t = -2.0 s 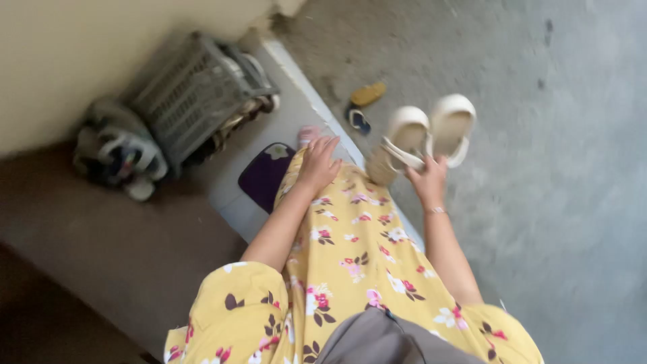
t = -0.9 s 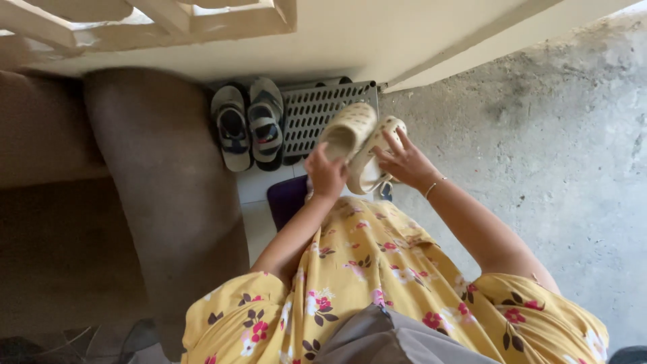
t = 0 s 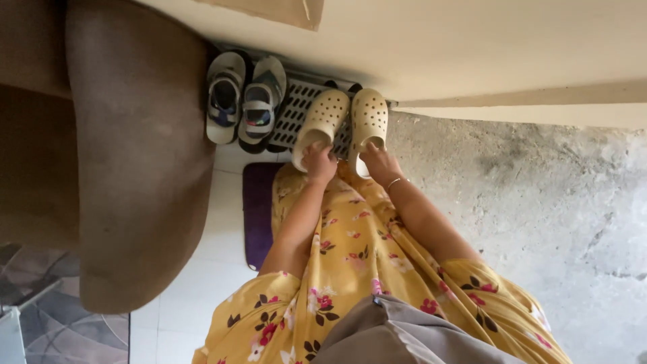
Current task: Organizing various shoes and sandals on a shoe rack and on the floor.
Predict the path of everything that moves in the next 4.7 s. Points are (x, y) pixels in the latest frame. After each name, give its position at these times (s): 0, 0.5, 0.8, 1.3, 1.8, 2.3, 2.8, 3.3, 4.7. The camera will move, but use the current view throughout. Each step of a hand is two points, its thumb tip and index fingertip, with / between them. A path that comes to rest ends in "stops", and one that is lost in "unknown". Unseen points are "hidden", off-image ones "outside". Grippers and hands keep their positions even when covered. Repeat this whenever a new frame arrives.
cream clog: (368, 127) (374, 126) (368, 136) (353, 143) (363, 131) stops
small grey sandal with navy straps: (222, 99) (222, 99) (222, 99) (222, 99) (222, 99) (196, 89) (213, 87) (230, 113) (362, 202)
small grey sandal with red patch: (257, 110) (257, 110) (257, 110) (257, 110) (257, 110) (231, 101) (245, 106) (262, 118) (332, 219)
grey flip-flop with teal strap: (267, 83) (267, 83) (267, 83) (267, 83) (267, 83) (267, 83) (267, 83) (267, 83) (265, 108)
grey flip-flop with teal strap: (225, 81) (225, 81) (225, 81) (225, 81) (225, 81) (225, 81) (225, 81) (225, 81) (236, 104)
left hand: (333, 153)/(332, 144) (342, 142)/(341, 132) (354, 137)/(340, 123) (305, 168)/(307, 167) (236, 174)/(235, 168) (233, 117)/(234, 85) (248, 120)/(241, 101) (264, 150)/(258, 130) (267, 112)/(259, 103)
right hand: (368, 162)/(361, 156) (375, 162)/(368, 149) (390, 174)/(386, 163) (354, 178)/(353, 161) (348, 168)/(351, 151) (368, 204)/(375, 195) (350, 188)/(354, 179) (262, 157)/(259, 131) (342, 214)/(361, 211)

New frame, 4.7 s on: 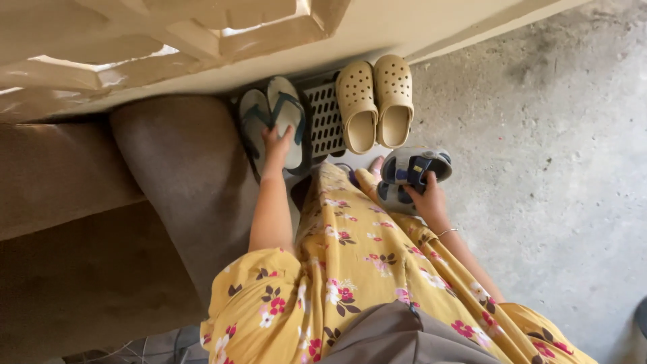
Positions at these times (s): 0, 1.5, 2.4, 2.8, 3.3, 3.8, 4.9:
small grey sandal with navy straps: (420, 167) (435, 149) (438, 151) (443, 170) (439, 180) (429, 168) (421, 178)
small grey sandal with red patch: (397, 195) (414, 180) (416, 182) (419, 198) (414, 206) (407, 196) (398, 204)
grey flip-flop with teal strap: (287, 119) (333, 103) (333, 105) (336, 109) (331, 122) (340, 118) (340, 125)
grey flip-flop with teal strap: (257, 126) (312, 121) (317, 104) (319, 96) (322, 99) (324, 102) (324, 104)
black flip-flop: hidden (306, 100) (306, 100) (306, 100) (306, 100) (306, 100) (306, 123)
left hand: (292, 122)/(281, 118) (319, 119)/(305, 113) (330, 116)/(321, 104) (349, 122)/(321, 107) (334, 121)/(326, 113) (334, 119)/(310, 95) (302, 123)/(301, 120)
right hand: (404, 186)/(421, 175) (421, 166)/(438, 155) (425, 168)/(441, 158) (429, 185)/(448, 177) (425, 192)/(443, 185) (418, 183)/(435, 175) (406, 191)/(423, 182)

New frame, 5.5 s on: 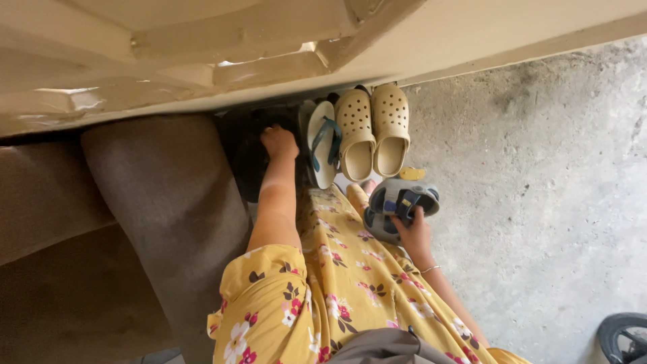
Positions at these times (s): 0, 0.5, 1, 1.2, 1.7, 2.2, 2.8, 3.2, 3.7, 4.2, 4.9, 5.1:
small grey sandal with navy straps: (405, 200) (406, 195) (407, 191) (405, 190) (385, 175) (321, 161) (298, 148) (258, 156) (241, 150) (246, 141) (276, 117) (276, 117)
small grey sandal with red patch: (381, 224) (381, 219) (385, 217) (382, 215) (367, 205) (294, 192) (250, 176) (227, 163) (206, 143) (228, 123) stops
grey flip-flop with teal strap: (323, 144) (322, 142) (327, 138) (327, 138) (321, 136) (294, 123) stops
black flip-flop: (287, 136) (283, 148) (288, 140) (287, 140) (262, 131) stops
left hand: (289, 140)/(284, 136) (322, 150)/(300, 137) (295, 155)/(283, 155) (311, 149)/(297, 141) (318, 149)/(307, 135) (276, 188)/(262, 181) (236, 193)/(227, 179) (202, 170)/(194, 159) (198, 165)/(190, 149) (240, 167)/(246, 148) (366, 183)/(361, 163) (415, 210)/(422, 191)
right hand: (392, 216)/(409, 209) (392, 212)/(408, 206) (394, 209)/(410, 201) (392, 207)/(410, 200) (377, 198)/(393, 185) (312, 178)/(318, 173) (306, 166)/(295, 166) (254, 164)/(247, 171) (232, 166)/(229, 161) (341, 198)/(341, 195) (427, 261)/(427, 256) (444, 257)/(442, 252)

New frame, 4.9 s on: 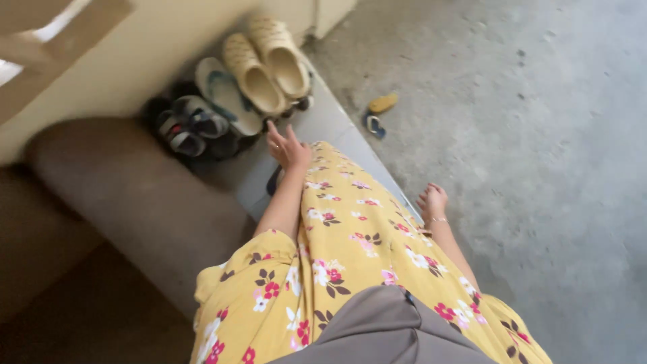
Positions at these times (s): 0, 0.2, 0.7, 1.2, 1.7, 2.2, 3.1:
small navy flip-flop with yellow sole: (374, 125) (374, 125) (374, 125) (374, 125) (386, 171) (382, 181) (369, 146)
small navy flip-flop with yellow sole: (382, 103) (382, 103) (382, 103) (382, 103) (411, 157) (452, 211) (419, 138)
left hand: (303, 138)/(286, 121) (375, 140)/(373, 115) (404, 133)/(403, 121) (391, 147)/(394, 141) (397, 152)/(394, 151) (408, 186)/(401, 176) (386, 245)/(380, 243)
right hand: (428, 187)/(428, 181) (445, 174)/(442, 169) (449, 146)/(449, 143) (414, 128)/(408, 120) (416, 143)/(417, 132) (465, 198)/(462, 198) (407, 221)/(398, 221)

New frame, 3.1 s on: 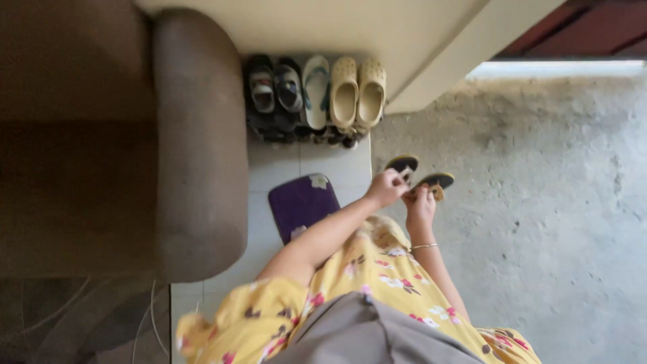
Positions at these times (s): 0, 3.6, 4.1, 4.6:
small navy flip-flop with yellow sole: (401, 167) (384, 120) (378, 128) (370, 86)
small navy flip-flop with yellow sole: (433, 185) (409, 92) (401, 100) (397, 56)
right hand: (426, 186)/(418, 186) (401, 96)/(406, 94) (398, 106)/(403, 105) (386, 61)/(392, 59)

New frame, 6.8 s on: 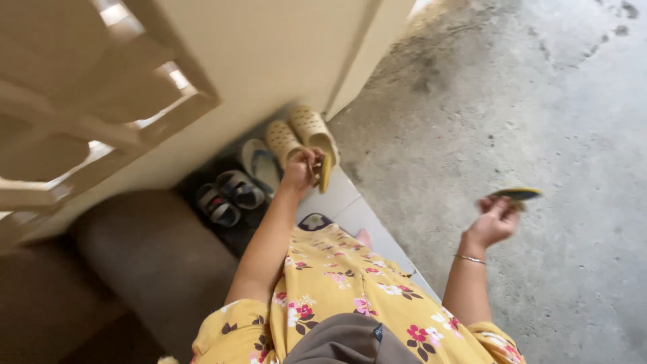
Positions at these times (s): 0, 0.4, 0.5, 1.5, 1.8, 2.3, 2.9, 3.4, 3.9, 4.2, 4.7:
small navy flip-flop with yellow sole: (325, 172) (433, 155) (439, 154) (419, 126) (413, 132) (411, 137) (421, 125) (400, 117) (396, 133) (372, 128) (348, 126)
small navy flip-flop with yellow sole: (516, 194) (460, 151) (478, 163) (544, 166) (526, 169) (518, 159) (426, 143) (464, 170) (460, 147) (456, 139) (376, 152)
left hand: (313, 154)/(311, 157) (427, 133)/(428, 135) (432, 135)/(433, 138) (416, 114)/(423, 113) (415, 115)/(419, 115) (415, 119)/(423, 125) (414, 103)/(414, 109) (394, 114)/(390, 112) (395, 100)/(394, 111) (360, 98)/(362, 108) (318, 106)/(327, 111)
right hand: (504, 198)/(499, 199) (472, 177)/(474, 173) (470, 177)/(472, 175) (501, 166)/(497, 162) (510, 177)/(502, 176) (500, 166)/(501, 166) (441, 148)/(437, 151) (478, 169)/(469, 165) (456, 156)/(443, 142) (455, 148)/(449, 139) (395, 143)/(390, 137)

